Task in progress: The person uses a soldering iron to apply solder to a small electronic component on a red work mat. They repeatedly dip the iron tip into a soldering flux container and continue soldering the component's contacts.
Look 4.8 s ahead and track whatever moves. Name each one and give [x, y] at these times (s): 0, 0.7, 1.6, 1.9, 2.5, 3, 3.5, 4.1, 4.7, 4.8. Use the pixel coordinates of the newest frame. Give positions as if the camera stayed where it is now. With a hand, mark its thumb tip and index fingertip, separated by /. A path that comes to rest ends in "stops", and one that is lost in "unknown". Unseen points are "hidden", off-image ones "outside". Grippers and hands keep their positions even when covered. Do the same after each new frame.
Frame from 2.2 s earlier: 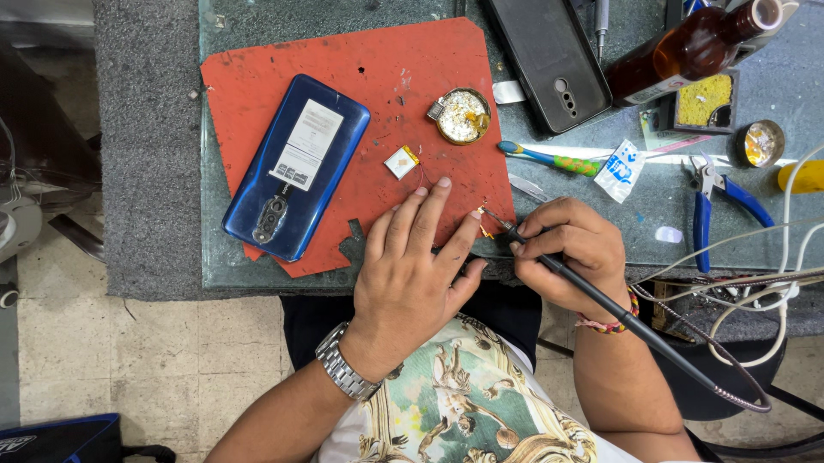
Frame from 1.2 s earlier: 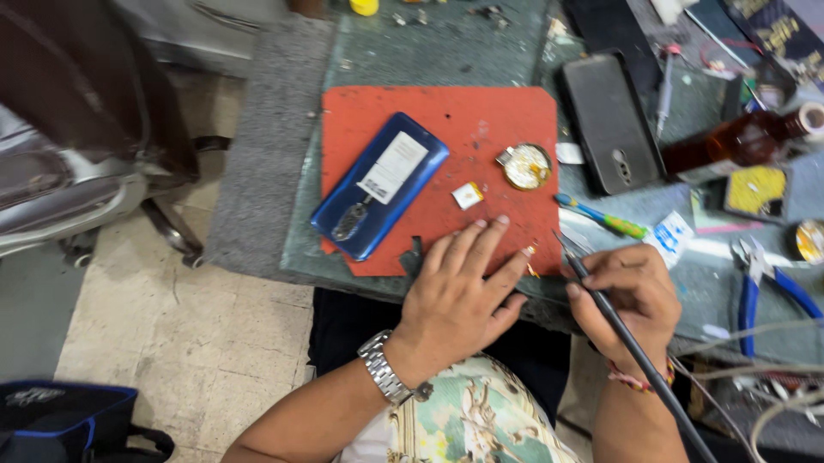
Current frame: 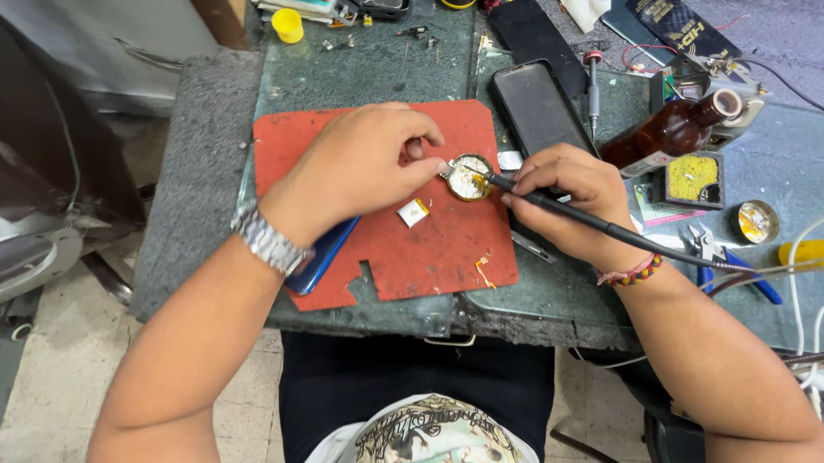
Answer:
black soldering iron: [590, 221] [560, 203] [602, 255] [576, 318] [560, 322] stops
small orange flex cable component: [483, 273] [483, 273] [483, 273] [472, 277] stops
left hand: [441, 168]/[435, 146] [437, 177]/[441, 147] [424, 271]/[432, 256] [429, 285]/[439, 261] stops
right hand: [512, 200]/[522, 191] [493, 183]/[498, 176] [542, 235]/[562, 230] [510, 288]/[524, 283] [492, 289]/[502, 289] [492, 293]/[501, 293] stops

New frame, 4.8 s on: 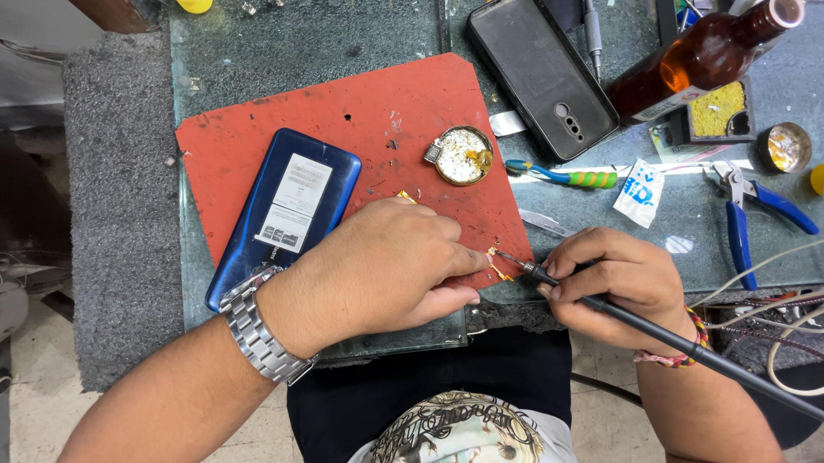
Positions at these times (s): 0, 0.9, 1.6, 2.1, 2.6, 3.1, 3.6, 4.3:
black soldering iron: [646, 327] [647, 329] [644, 334] [643, 334] [645, 322] [647, 327] [642, 292] [568, 265]
left hand: [471, 305]/[476, 271] [471, 305]/[477, 273] [473, 307]/[476, 273] [472, 308]/[475, 276] [470, 307]/[476, 275] [469, 309]/[478, 277] [466, 321]/[476, 284] [462, 326]/[462, 292]
right hand: [549, 295]/[562, 295] [550, 299]/[563, 298] [544, 303]/[560, 302] [545, 303]/[562, 303] [547, 285]/[570, 283] [557, 277]/[575, 268] [549, 242]/[569, 235] [507, 225]/[517, 212]

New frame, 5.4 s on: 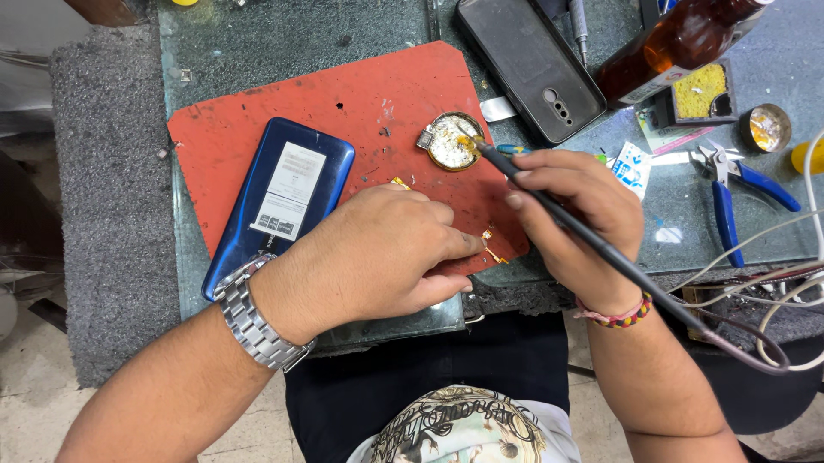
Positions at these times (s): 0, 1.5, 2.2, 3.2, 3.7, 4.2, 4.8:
black soldering iron: [579, 229] [617, 310] stops
right hand: [514, 194]/[526, 177] [530, 278]/[549, 280] stops

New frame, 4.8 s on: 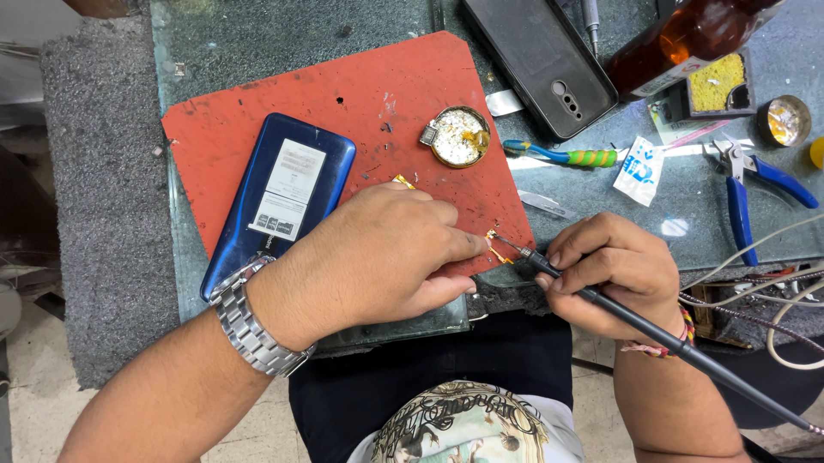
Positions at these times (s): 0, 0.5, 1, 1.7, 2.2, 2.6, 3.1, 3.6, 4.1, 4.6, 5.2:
black soldering iron: [631, 319] [651, 319] [670, 322] [668, 307] [664, 310] [665, 310] [670, 315] [663, 317] [657, 324] [652, 331] [638, 317]
small orange flex cable component: [494, 252] [497, 254] [496, 259] [492, 250] [491, 254] [505, 243] [510, 247] [504, 245] [505, 245] [495, 228] [495, 231]
left hand: [465, 293]/[476, 253] [466, 291]/[478, 253] [478, 285]/[482, 262] [481, 262]/[466, 252] [472, 250]/[497, 232] [480, 256]/[472, 246] [480, 268]/[466, 258] [471, 267]/[470, 253] [471, 266]/[478, 246] [480, 276]/[475, 259] [488, 252]/[476, 232]
right hand: [541, 282]/[565, 284] [559, 274]/[585, 282] [572, 269]/[602, 279] [580, 261]/[608, 267] [573, 262]/[602, 266] [574, 263]/[604, 266] [580, 266]/[610, 269] [574, 262]/[602, 266] [573, 281]/[601, 286] [563, 291]/[590, 294] [546, 279]/[570, 280]

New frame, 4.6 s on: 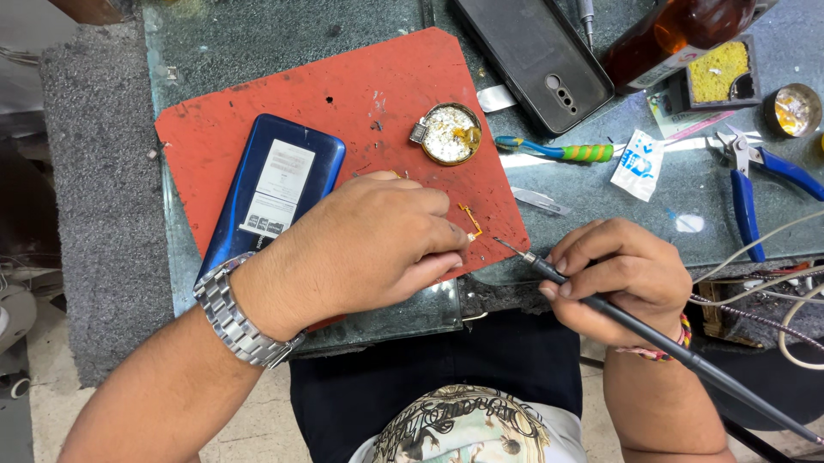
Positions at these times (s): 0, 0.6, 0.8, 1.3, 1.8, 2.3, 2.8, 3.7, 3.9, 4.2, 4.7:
black soldering iron: [633, 324] [621, 310] [619, 309] [619, 309] [616, 307] [611, 307] [617, 308] [605, 300] stops
left hand: [458, 270]/[455, 254] [466, 246]/[456, 226] [470, 247]/[456, 228] [471, 246]/[459, 224] [468, 248]/[457, 226] [467, 248]/[456, 226] [462, 254]/[457, 239] [458, 268]/[459, 246] [461, 271]/[460, 247] stops
right hand: [546, 285]/[571, 287] [530, 273]/[552, 273] [529, 274]/[551, 273] [530, 274]/[552, 274] [529, 272]/[551, 275] [526, 271]/[548, 273] [534, 265]/[555, 268] [522, 269]/[535, 262] stops

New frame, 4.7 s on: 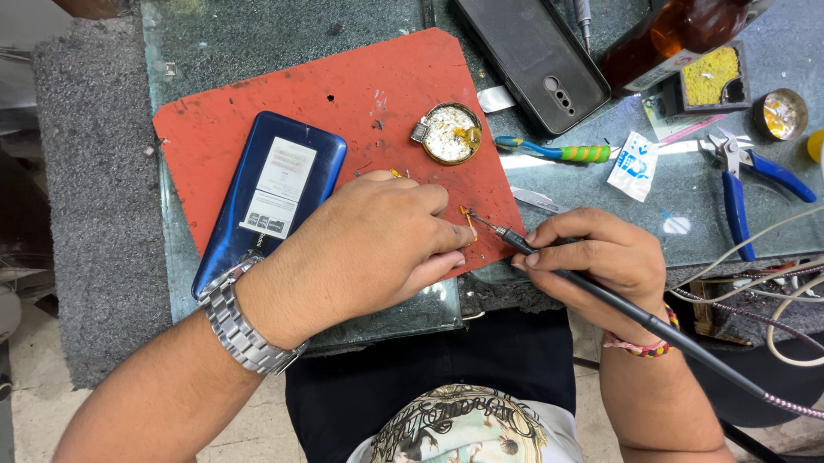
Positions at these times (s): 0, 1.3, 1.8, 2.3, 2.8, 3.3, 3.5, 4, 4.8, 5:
black soldering iron: [605, 296] [647, 293] [653, 151] [586, 159] [590, 163] [586, 167] [583, 177] [574, 178] [579, 173] [582, 172]
left hand: [463, 271]/[462, 244] [438, 237]/[430, 222] [428, 199]/[423, 175] [427, 168]/[417, 140] [429, 170]/[422, 108] [430, 175]/[424, 118] [429, 174]/[427, 120] [430, 177]/[425, 118] [433, 175]/[427, 115] [437, 174]/[432, 115]
right hand: [521, 263]/[534, 256] [548, 261]/[565, 255] [531, 137]/[547, 127] [504, 146]/[515, 137] [513, 149]/[522, 142] [510, 153]/[521, 144] [512, 158]/[521, 150] [501, 160]/[510, 152] [507, 155]/[514, 147] [509, 154]/[517, 146]

